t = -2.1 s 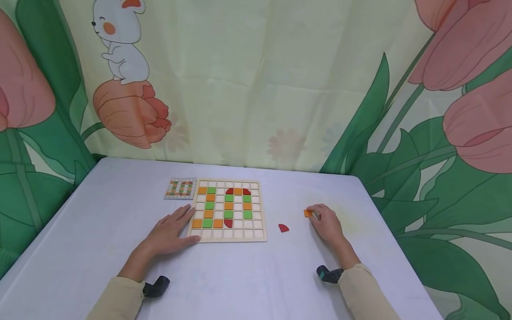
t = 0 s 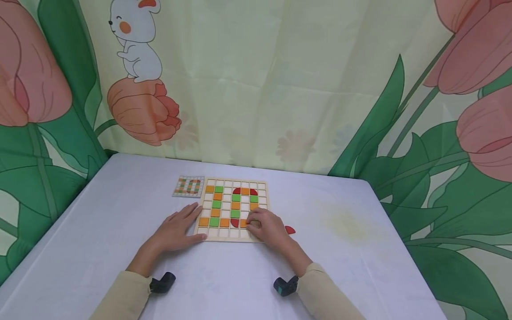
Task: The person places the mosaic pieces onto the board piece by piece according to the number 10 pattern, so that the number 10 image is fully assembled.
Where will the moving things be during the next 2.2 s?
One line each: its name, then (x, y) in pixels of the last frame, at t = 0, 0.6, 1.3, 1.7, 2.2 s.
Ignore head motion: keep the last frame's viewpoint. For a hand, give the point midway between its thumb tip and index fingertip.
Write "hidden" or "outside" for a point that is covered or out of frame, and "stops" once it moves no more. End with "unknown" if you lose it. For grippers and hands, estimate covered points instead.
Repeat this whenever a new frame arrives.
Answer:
red quarter-circle mosaic piece: (290, 230) (286, 233) (281, 236) (280, 236) (274, 230)
right hand: (247, 228) (276, 227) (284, 238) (283, 238) (276, 232)

